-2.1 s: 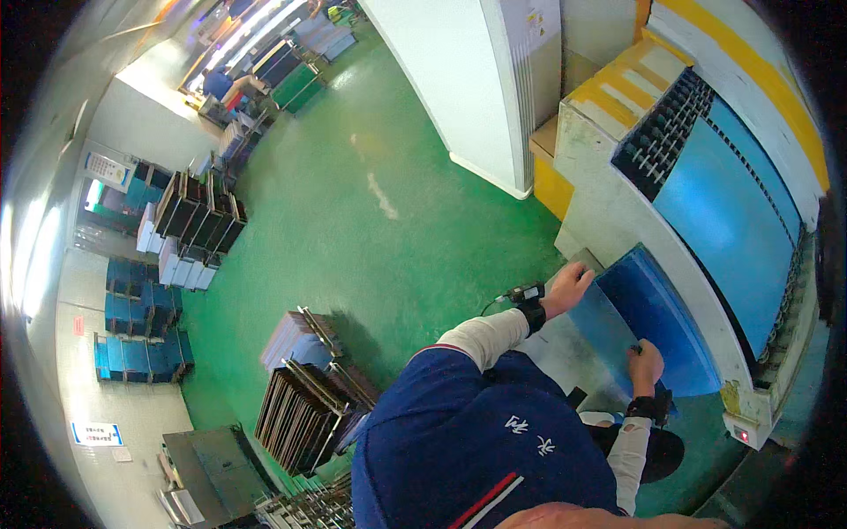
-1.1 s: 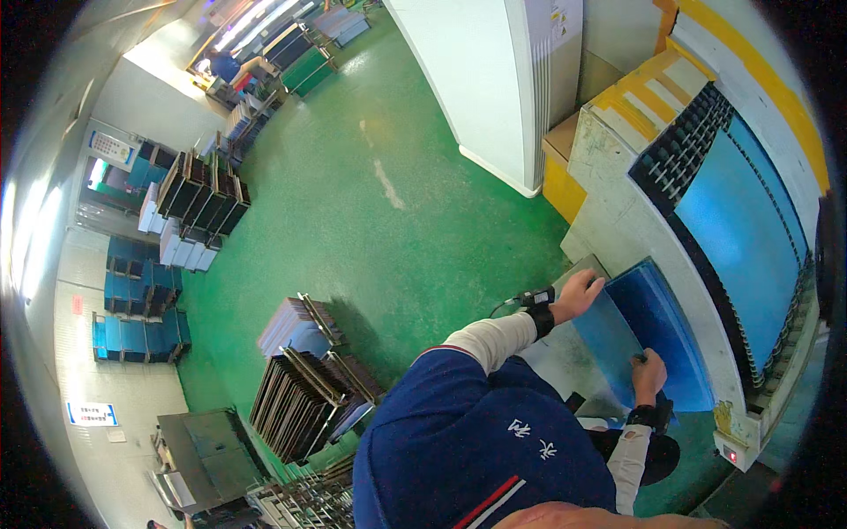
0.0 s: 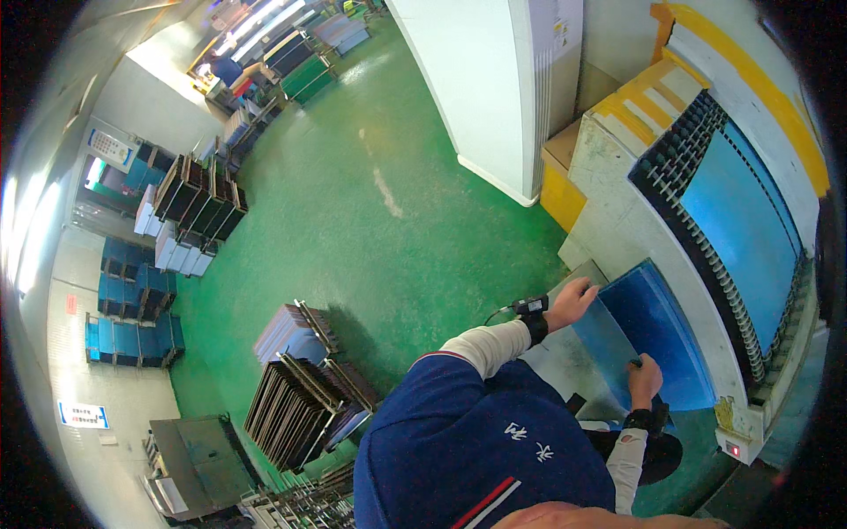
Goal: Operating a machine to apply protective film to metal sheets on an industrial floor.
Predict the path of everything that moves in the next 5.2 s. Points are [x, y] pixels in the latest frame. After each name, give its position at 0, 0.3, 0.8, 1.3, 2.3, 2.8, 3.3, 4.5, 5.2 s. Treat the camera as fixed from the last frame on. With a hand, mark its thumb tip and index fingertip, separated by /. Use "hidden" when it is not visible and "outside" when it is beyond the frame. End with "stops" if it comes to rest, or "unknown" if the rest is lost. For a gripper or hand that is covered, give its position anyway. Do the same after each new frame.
blue metal sheet: [603, 346] [604, 346] [604, 345] [605, 344] [606, 345] [605, 344] [606, 345] [602, 346] [648, 303]
left hand: [596, 289]/[587, 292] [594, 289]/[585, 293] [594, 287]/[585, 292] [595, 287]/[585, 292] [596, 287]/[587, 292] [597, 287]/[587, 291] [597, 286]/[585, 292] [593, 290]/[583, 295] [521, 298]/[515, 302]

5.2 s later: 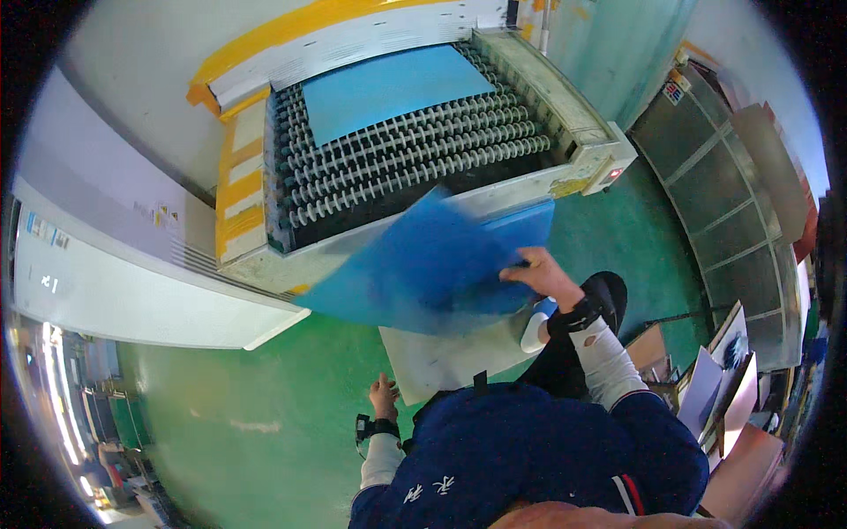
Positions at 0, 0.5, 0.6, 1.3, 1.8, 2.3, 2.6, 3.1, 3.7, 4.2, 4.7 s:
blue metal sheet: [421, 268] [457, 193] [460, 190] [460, 166] [461, 162] [476, 149] [461, 144] stops
blue metal sheet: hidden hidden hidden [475, 265] [475, 265] [475, 265] [475, 265] [475, 265] [474, 263] [478, 281] [480, 283]
left hand: [382, 373]/[386, 377] [390, 362]/[395, 365] [388, 365]/[392, 369] [382, 361]/[387, 365] [380, 299]/[381, 300] [377, 273]/[368, 275] [372, 274]/[365, 278] [369, 273]/[366, 277] [375, 280]/[371, 282] [379, 302]/[376, 302] [381, 306]/[379, 306]
right hand: [504, 273]/[504, 267] [511, 241]/[509, 238] [502, 236]/[501, 234] [464, 223]/[460, 222] [457, 217]/[454, 219] [459, 215]/[452, 217] [463, 239]/[462, 241] [468, 250]/[468, 245] [473, 255]/[472, 245] [478, 278]/[478, 275] [475, 281]/[480, 276]

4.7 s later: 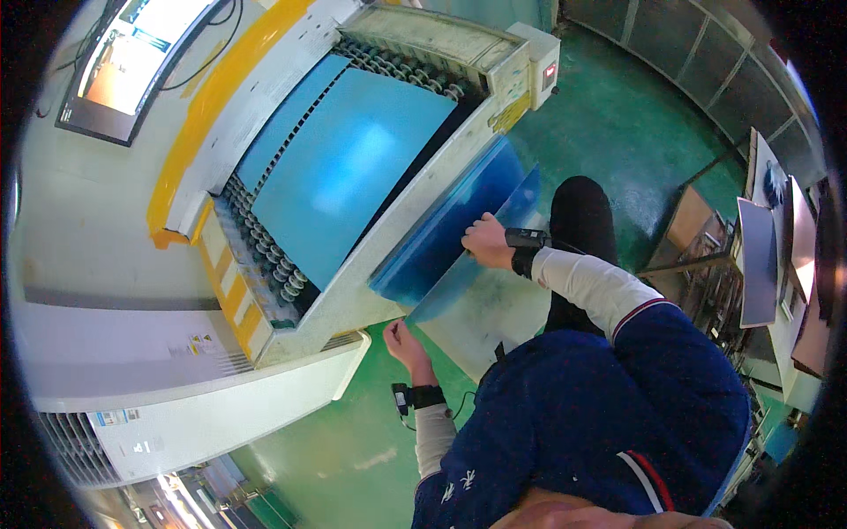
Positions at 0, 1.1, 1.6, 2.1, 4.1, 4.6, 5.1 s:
blue metal sheet: [476, 258] [479, 264] [389, 236] [392, 205] [422, 224] [413, 221] [408, 211]
left hand: [401, 322]/[401, 322] [477, 316]/[473, 313] [497, 336]/[493, 335] [494, 342]/[492, 339] [440, 326]/[447, 311] [433, 330]/[440, 317] [431, 325]/[437, 314]
right hand: [474, 256]/[476, 249] [481, 262]/[484, 256] [493, 219]/[493, 215] [495, 246]/[496, 240] [552, 130]/[549, 142] [563, 96]/[562, 100] [563, 117]/[565, 124]

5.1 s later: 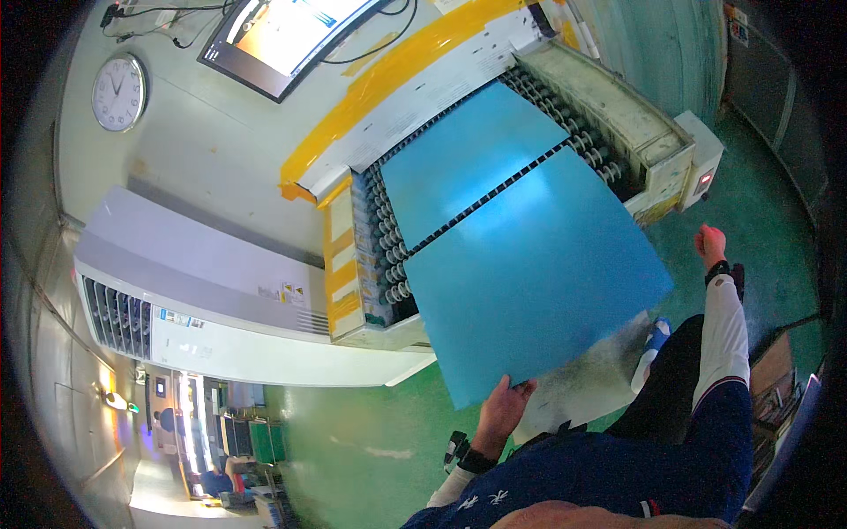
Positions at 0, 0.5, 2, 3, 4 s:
blue metal sheet: [532, 271] [580, 250] [590, 213] [603, 210] [597, 207]
left hand: [504, 380]/[514, 372] [482, 370]/[494, 360] [478, 342]/[486, 334] [473, 330]/[485, 324] [468, 316]/[480, 315]
right hand: [704, 222]/[703, 231] [704, 207]/[701, 210] [705, 201]/[706, 201] stops

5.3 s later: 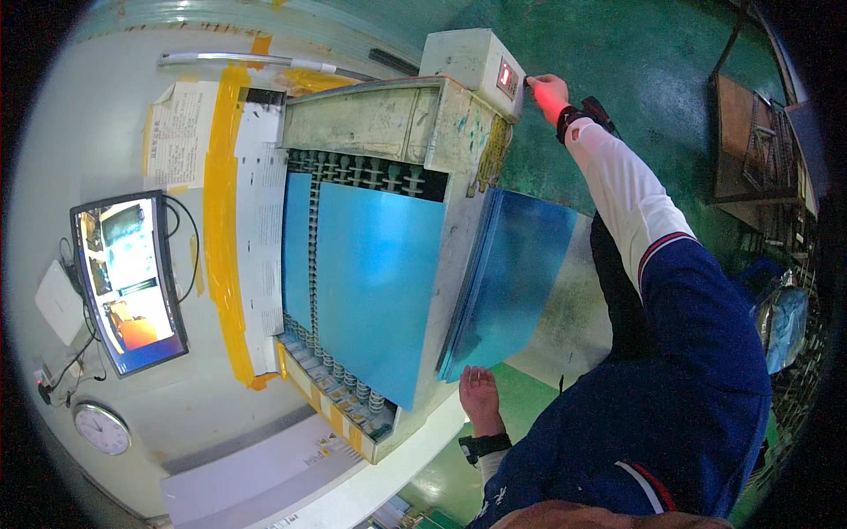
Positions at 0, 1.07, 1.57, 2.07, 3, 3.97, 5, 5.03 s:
left hand: [460, 377]/[468, 369] [459, 374]/[467, 367] [461, 374]/[469, 366] [471, 366]/[479, 361] [476, 343]/[484, 342] [494, 350]/[502, 348] [442, 406]/[449, 394] [441, 404]/[448, 393]
right hand: [526, 79]/[530, 83] [529, 78]/[533, 79] [526, 79]/[531, 81] [613, 72]/[614, 78] unknown

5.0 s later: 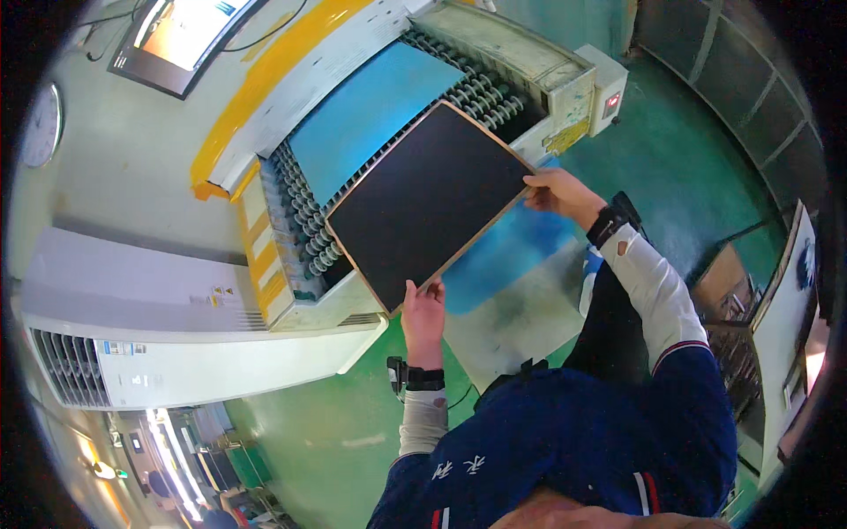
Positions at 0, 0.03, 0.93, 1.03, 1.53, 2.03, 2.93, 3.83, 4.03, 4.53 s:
black panel with copper border: [426, 201] [423, 199] [421, 174] [420, 172] [419, 171] [415, 170] [379, 165] stops
blue metal sheet: [510, 251] [510, 251] [510, 251] [510, 251] [510, 251] [510, 251] [510, 251] [493, 258] [494, 259] [498, 276]
left hand: [405, 287]/[418, 279] [404, 285]/[418, 278] [394, 262]/[408, 257] [393, 260]/[406, 255] [392, 257]/[402, 252] [393, 260]/[400, 256] [413, 293]/[405, 292] [408, 288]/[407, 294] [410, 291]/[409, 296] [420, 306]/[419, 310]
right hand: [528, 176]/[530, 183] [528, 175]/[530, 183] [504, 188]/[503, 196] [502, 186]/[501, 195] [499, 185]/[498, 191] [504, 189]/[507, 192] [511, 218]/[506, 208] [509, 217]/[504, 209] [507, 221]/[503, 212] [505, 243]/[502, 234]

